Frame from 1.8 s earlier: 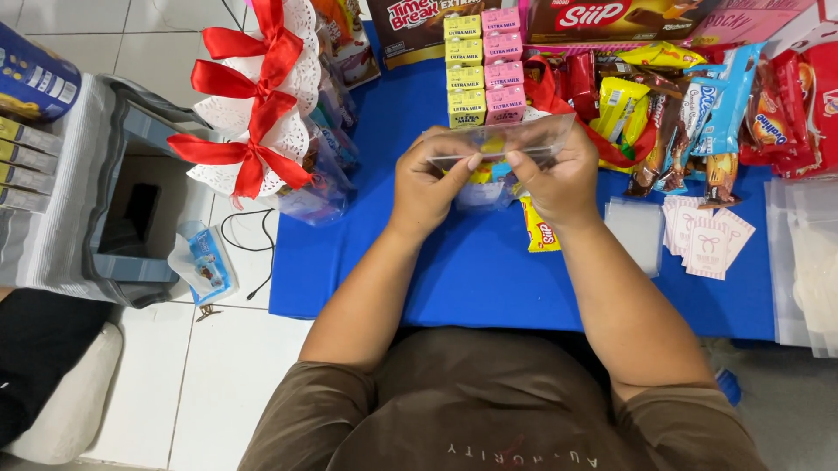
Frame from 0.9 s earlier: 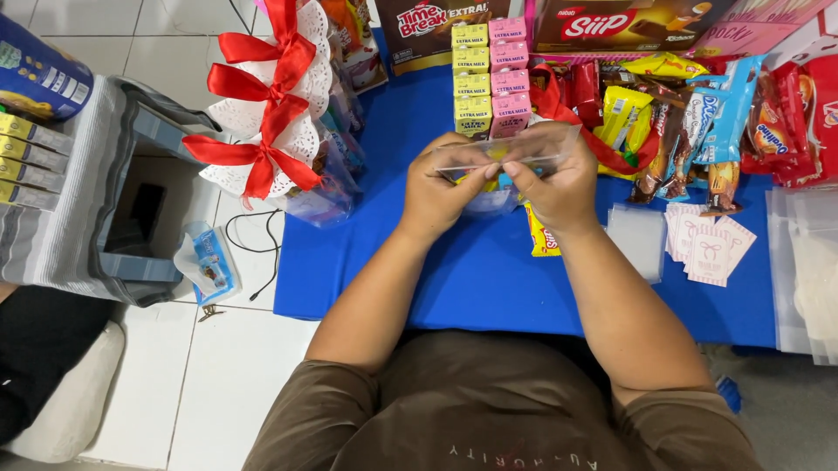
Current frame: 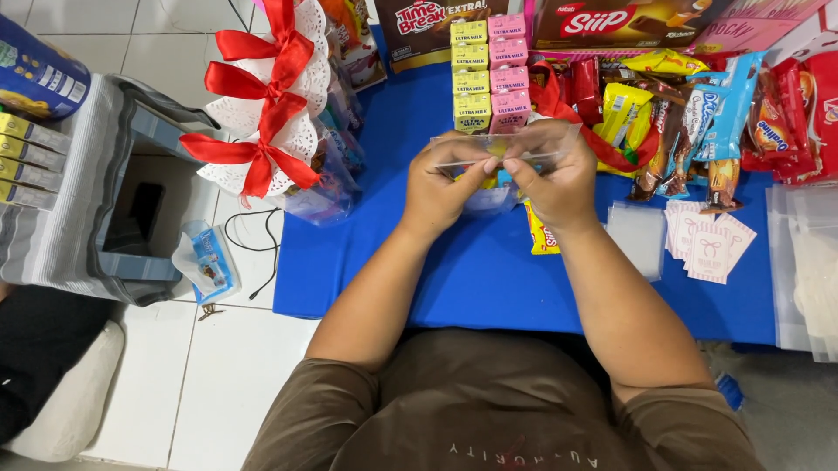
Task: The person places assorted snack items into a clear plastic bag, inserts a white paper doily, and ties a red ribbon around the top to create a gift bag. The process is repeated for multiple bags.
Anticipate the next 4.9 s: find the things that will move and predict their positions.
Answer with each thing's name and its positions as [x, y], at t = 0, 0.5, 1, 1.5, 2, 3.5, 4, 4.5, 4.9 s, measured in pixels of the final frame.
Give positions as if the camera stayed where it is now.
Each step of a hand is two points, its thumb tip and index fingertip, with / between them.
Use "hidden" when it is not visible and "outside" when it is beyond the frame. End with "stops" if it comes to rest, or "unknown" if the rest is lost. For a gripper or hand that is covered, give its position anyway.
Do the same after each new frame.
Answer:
clear plastic bag of snacks: [495, 171] [496, 169] [496, 164] [494, 160] [465, 157] [470, 161] [473, 160] [480, 164] [486, 160]
folded white paper doily: hidden hidden [529, 186] [529, 186] [535, 164] [537, 138] [556, 111] [578, 98] [605, 75]
left hand: [496, 161]/[489, 158] [500, 162]/[494, 157] [486, 154]/[486, 153] [460, 144]/[461, 148] [415, 135]/[431, 146] [441, 139]/[443, 140] [442, 139]/[445, 144] [466, 150]/[458, 144] [451, 150]/[462, 148]
right hand: [505, 161]/[524, 133] [507, 156]/[523, 140] [528, 143]/[523, 134] [546, 127]/[545, 118] [543, 123]/[542, 111] [548, 128]/[567, 118] [571, 107]/[584, 113] [597, 100]/[646, 67] [635, 83]/[653, 49]

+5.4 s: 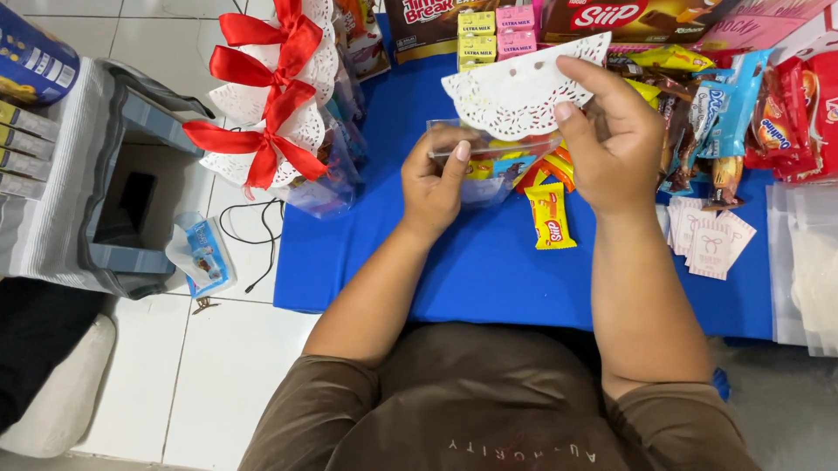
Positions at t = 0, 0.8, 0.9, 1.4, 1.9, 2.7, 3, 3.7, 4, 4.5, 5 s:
folded white paper doily: [524, 92] [511, 118] [511, 118] [501, 132] [498, 130] [483, 138] [480, 136] [484, 134] stops
left hand: [465, 145]/[473, 141] [463, 140]/[459, 127] [462, 140]/[458, 131] [462, 143]/[452, 129] [456, 142]/[454, 137] [450, 142]/[450, 136] [443, 141]/[446, 128] [445, 141]/[449, 132] [445, 141]/[448, 133] [450, 143]/[450, 132] [467, 150]/[452, 131]
right hand: [562, 104]/[566, 66] [534, 119]/[525, 119] [540, 122]/[536, 114] [540, 116]/[543, 91] [538, 101]/[533, 94] [517, 117]/[515, 103] [517, 117]/[515, 101] [526, 113]/[527, 92] [527, 127]/[528, 102] [531, 150]/[523, 104] [501, 137]/[487, 138]

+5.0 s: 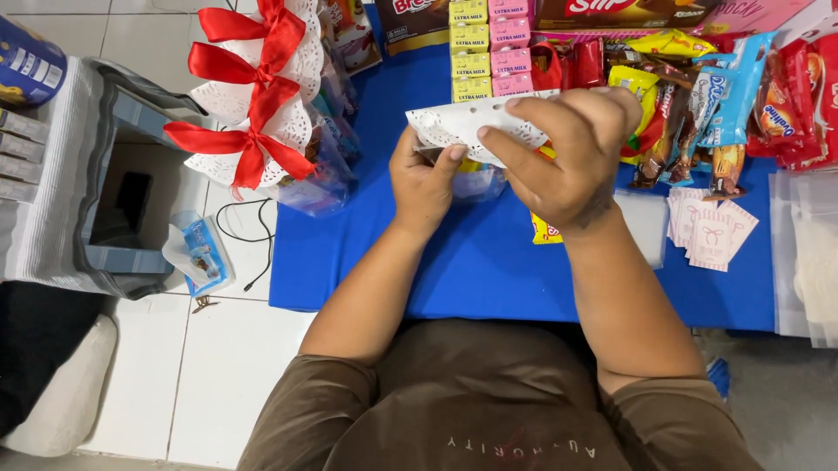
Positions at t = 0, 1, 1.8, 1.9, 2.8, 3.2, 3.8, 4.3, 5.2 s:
folded white paper doily: [482, 126] [554, 89] [508, 126] [512, 127] [490, 121] [485, 122] [489, 119] [497, 122] [477, 135]
left hand: [461, 145]/[445, 125] [477, 143]/[449, 105] [449, 152]/[441, 92] [457, 136]/[457, 114] [458, 150]/[424, 96] [456, 146]/[433, 98] [449, 140]/[439, 118] [443, 142]/[442, 119] [437, 141]/[441, 138]
right hand: [493, 132]/[478, 133] [513, 84]/[536, 55] [529, 97]/[493, 89] [517, 113]/[500, 86] [561, 81]/[548, 81] [546, 69]/[537, 68] [547, 77]/[542, 70] [550, 74]/[549, 70] [533, 116]/[538, 99]

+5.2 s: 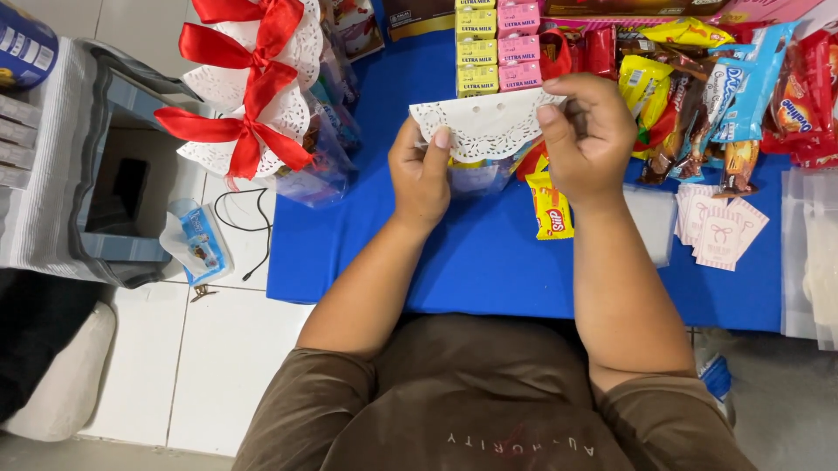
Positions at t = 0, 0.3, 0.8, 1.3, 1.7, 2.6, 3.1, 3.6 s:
clear plastic bag of snacks: [481, 164] [481, 165] [480, 163] [481, 163] [481, 162] [482, 155] [491, 146] [501, 141]
folded white paper doily: [486, 126] [480, 125] [480, 121] [481, 120] [484, 122] [488, 115] [500, 105] [506, 110]
left hand: [443, 131]/[448, 128] [445, 130]/[447, 125] [447, 128]/[451, 117] [446, 128]/[450, 117] [447, 130]/[451, 122] [422, 147]/[438, 98] [416, 153]/[415, 93] [426, 141]/[428, 94]
right hand: [545, 106]/[551, 88] [533, 115]/[540, 93] [533, 113]/[540, 89] [536, 110]/[543, 89] [533, 118]/[550, 84] [499, 173]/[502, 136] [528, 176]/[529, 123] outside

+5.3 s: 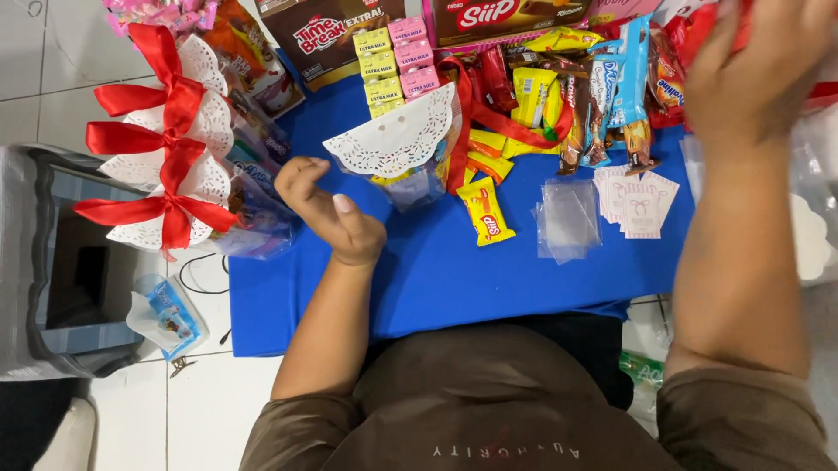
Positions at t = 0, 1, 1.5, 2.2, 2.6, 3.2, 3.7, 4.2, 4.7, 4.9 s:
red satin ribbon: hidden [466, 220] [459, 207] [464, 192] [490, 179] [466, 208] [465, 208] [458, 207] [459, 198] [461, 199]
left hand: [337, 201]/[328, 170] [453, 208]/[463, 201] [463, 203]/[465, 192] [458, 198]/[457, 178] [469, 203]/[475, 184] [456, 192]/[463, 183] [465, 198]/[462, 184] [459, 200]/[450, 199] [456, 195]/[441, 186] [459, 196]/[447, 195]

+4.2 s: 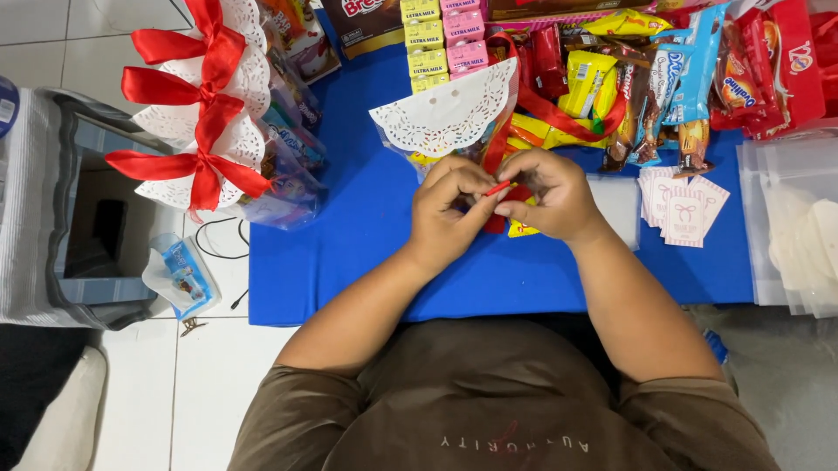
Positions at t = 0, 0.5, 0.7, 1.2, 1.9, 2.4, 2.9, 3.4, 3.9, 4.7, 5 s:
red satin ribbon: [498, 196] [499, 187] [502, 188] [499, 188] [511, 192] [514, 187] [515, 185] [506, 191] stops
left hand: [502, 188]/[492, 187] [497, 183]/[482, 172] [503, 184]/[490, 182] [499, 184]/[487, 187] [508, 189]/[501, 174] [502, 182]/[497, 178] [500, 182]/[498, 176] stops
right hand: [498, 207]/[502, 178] [510, 175]/[511, 171] [506, 184]/[509, 178] [502, 202]/[503, 174] [518, 178]/[508, 179] [512, 180]/[506, 165] [506, 176]/[507, 168] [509, 171]/[501, 173] [510, 175]/[500, 170] [508, 169]/[503, 169] [509, 168]/[501, 174]

